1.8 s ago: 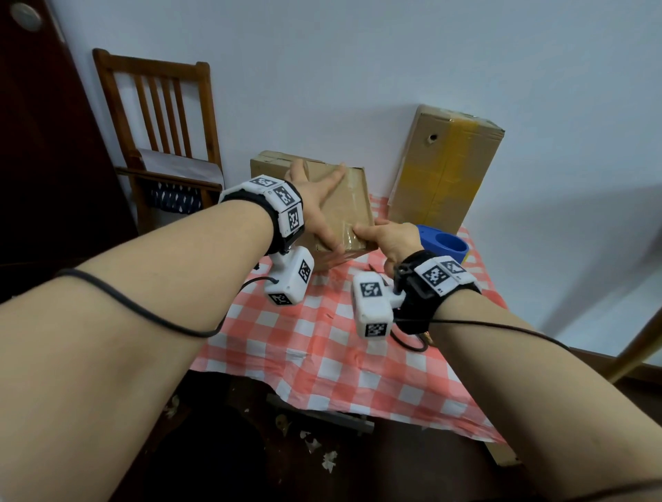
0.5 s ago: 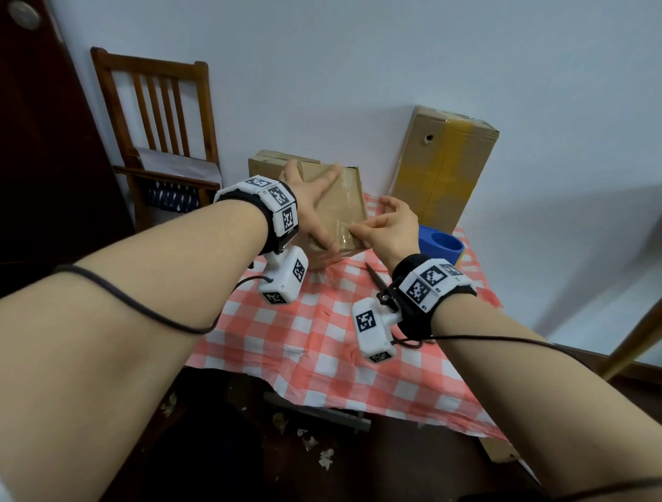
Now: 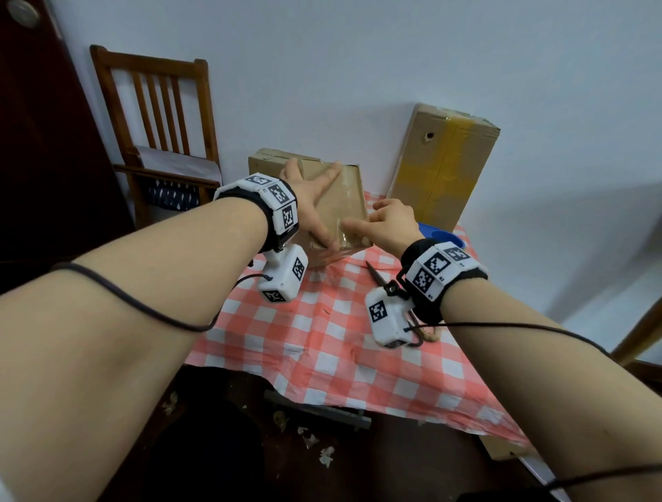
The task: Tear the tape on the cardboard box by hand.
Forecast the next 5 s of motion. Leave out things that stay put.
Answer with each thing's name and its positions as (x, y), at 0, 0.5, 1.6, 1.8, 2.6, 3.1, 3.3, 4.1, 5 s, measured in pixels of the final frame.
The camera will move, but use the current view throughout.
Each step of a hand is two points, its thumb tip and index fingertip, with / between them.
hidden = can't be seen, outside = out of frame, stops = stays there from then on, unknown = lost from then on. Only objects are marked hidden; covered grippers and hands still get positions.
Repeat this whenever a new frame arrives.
left hand: (340, 252)/(338, 163) (337, 251)/(335, 162) (336, 254)/(337, 164) (335, 255)/(335, 163) (334, 263)/(336, 163) stops
right hand: (342, 218)/(359, 237) (348, 228)/(360, 237) (349, 238)/(357, 226) (348, 243)/(359, 236) (364, 232)/(359, 232) (364, 229)/(360, 236) (358, 233)/(357, 239) (356, 236)/(356, 228) (372, 232)/(368, 243)

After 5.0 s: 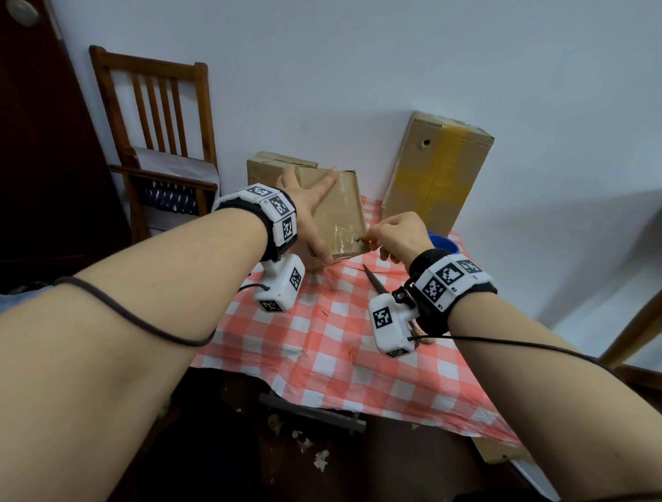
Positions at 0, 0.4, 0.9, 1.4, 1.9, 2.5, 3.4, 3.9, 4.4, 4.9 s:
small cardboard box with clear tape: (324, 217) (323, 215) (324, 217) (325, 218) (325, 218) (323, 218) (313, 217) (312, 226) (313, 231) (314, 233)
left hand: (333, 266)/(337, 169) (334, 265)/(338, 170) (328, 265)/(338, 171) (329, 266)/(338, 172) (327, 265)/(338, 171) (327, 266)/(337, 171) (328, 247)/(311, 145) (320, 232)/(335, 168) (314, 237)/(330, 187) (317, 241)/(333, 186)
right hand: (371, 235)/(367, 246) (351, 238)/(350, 244) (349, 246)/(359, 245) (356, 238)/(362, 251) (364, 231)/(364, 247) (350, 237)/(368, 228) (361, 237)/(343, 212) (349, 237)/(349, 229) (337, 235)/(343, 250) (340, 244)/(352, 249)

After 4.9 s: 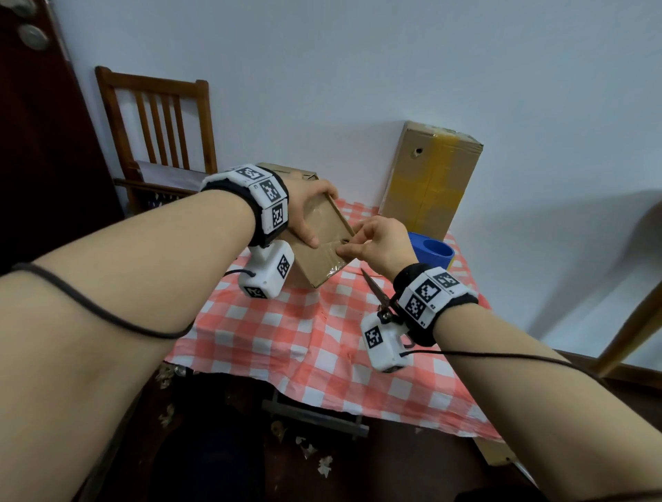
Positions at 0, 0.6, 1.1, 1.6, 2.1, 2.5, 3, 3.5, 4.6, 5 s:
small cardboard box with clear tape: (313, 239) (319, 239) (317, 239) (311, 239) (310, 237) (310, 238) (314, 241) (312, 237) (301, 234) (296, 234)
left hand: (317, 246)/(330, 194) (322, 246)/(334, 195) (320, 244)/(322, 194) (317, 248)/(317, 194) (314, 247)/(311, 194) (315, 248)/(312, 194) (322, 249)/(321, 196) (322, 251)/(317, 198) (309, 244)/(299, 191) (306, 242)/(292, 190)
right hand: (338, 249)/(350, 252) (343, 237)/(358, 253) (335, 251)/(333, 247) (356, 225)/(351, 233) (358, 224)/(354, 240) (348, 222)/(353, 247) (342, 239)/(343, 240) (334, 231)/(333, 240) (344, 227)/(342, 231) (334, 233)/(336, 222)

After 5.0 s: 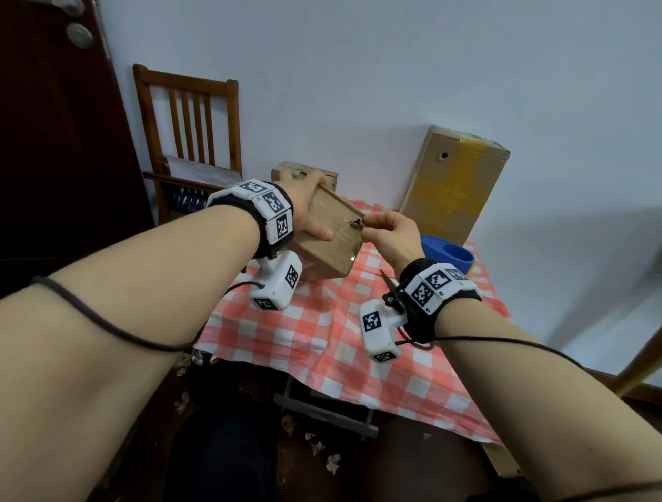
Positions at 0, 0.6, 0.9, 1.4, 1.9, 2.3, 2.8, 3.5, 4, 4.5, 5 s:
small cardboard box with clear tape: (323, 231) (323, 232) (324, 232) (321, 232) (322, 232) (322, 233) (321, 234) (306, 246) (301, 259) (300, 261) (301, 265)
left hand: (332, 240)/(320, 188) (334, 242)/(323, 191) (333, 243)/(325, 191) (329, 240)/(320, 188) (329, 242)/(322, 190) (329, 240)/(323, 188) (329, 243)/(325, 189) (323, 236)/(286, 219) (325, 257)/(331, 234) (323, 247)/(331, 230) (323, 243)/(318, 227)
right hand: (359, 232)/(362, 221) (353, 226)/(357, 229) (352, 223)/(361, 233) (359, 233)/(361, 229) (362, 224)/(363, 224) (353, 224)/(366, 219) (360, 225)/(362, 223) (349, 227)/(342, 218) (331, 228)/(325, 225) (333, 228)/(326, 225) (306, 278)/(321, 262)

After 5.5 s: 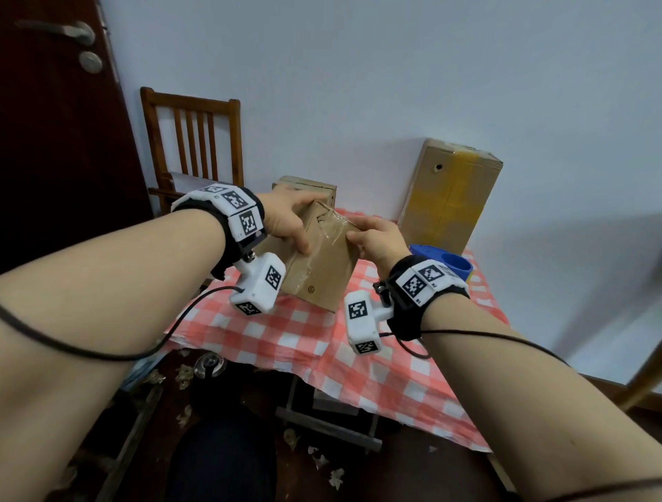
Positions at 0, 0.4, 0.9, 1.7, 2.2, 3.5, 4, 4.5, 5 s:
small cardboard box with clear tape: (314, 256) (317, 258) (309, 262) (325, 266) (322, 268) (338, 271) (337, 272) (334, 269) (338, 266)
left hand: (308, 252)/(327, 195) (316, 257)/(331, 215) (304, 257)/(327, 219) (326, 263)/(341, 226) (324, 264)/(342, 225) (344, 266)/(356, 229) (341, 268)/(355, 229) (339, 264)/(350, 224) (350, 264)/(355, 222)
right hand: (351, 238)/(344, 222) (347, 228)/(331, 226) (336, 258)/(317, 223) (343, 235)/(344, 230) (362, 265)/(362, 265) (351, 236)/(354, 241) (331, 253)/(330, 260) (338, 235)/(341, 238) (351, 236)/(350, 249)

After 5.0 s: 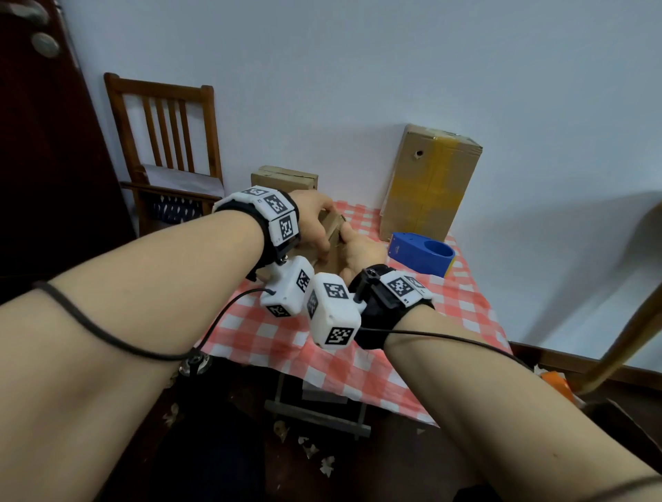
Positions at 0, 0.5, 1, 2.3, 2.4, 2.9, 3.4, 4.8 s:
small cardboard box with clear tape: (319, 257) (315, 259) (307, 256) (302, 255) (302, 255) (299, 251) (295, 233) (315, 253)
left hand: (331, 254)/(335, 211) (321, 248)/(328, 208) (311, 245)/(316, 207) (312, 231)/(310, 205) (312, 233)/(312, 206) (306, 225)/(311, 202) (312, 196)/(304, 184) (321, 286)/(327, 203)
right hand: (332, 226)/(330, 239) (318, 223)/(327, 231) (324, 213)/(332, 232) (315, 218)/(314, 215) (314, 219)/(314, 217) (329, 220)/(331, 205) (330, 214)/(324, 211) (337, 219)/(334, 210)

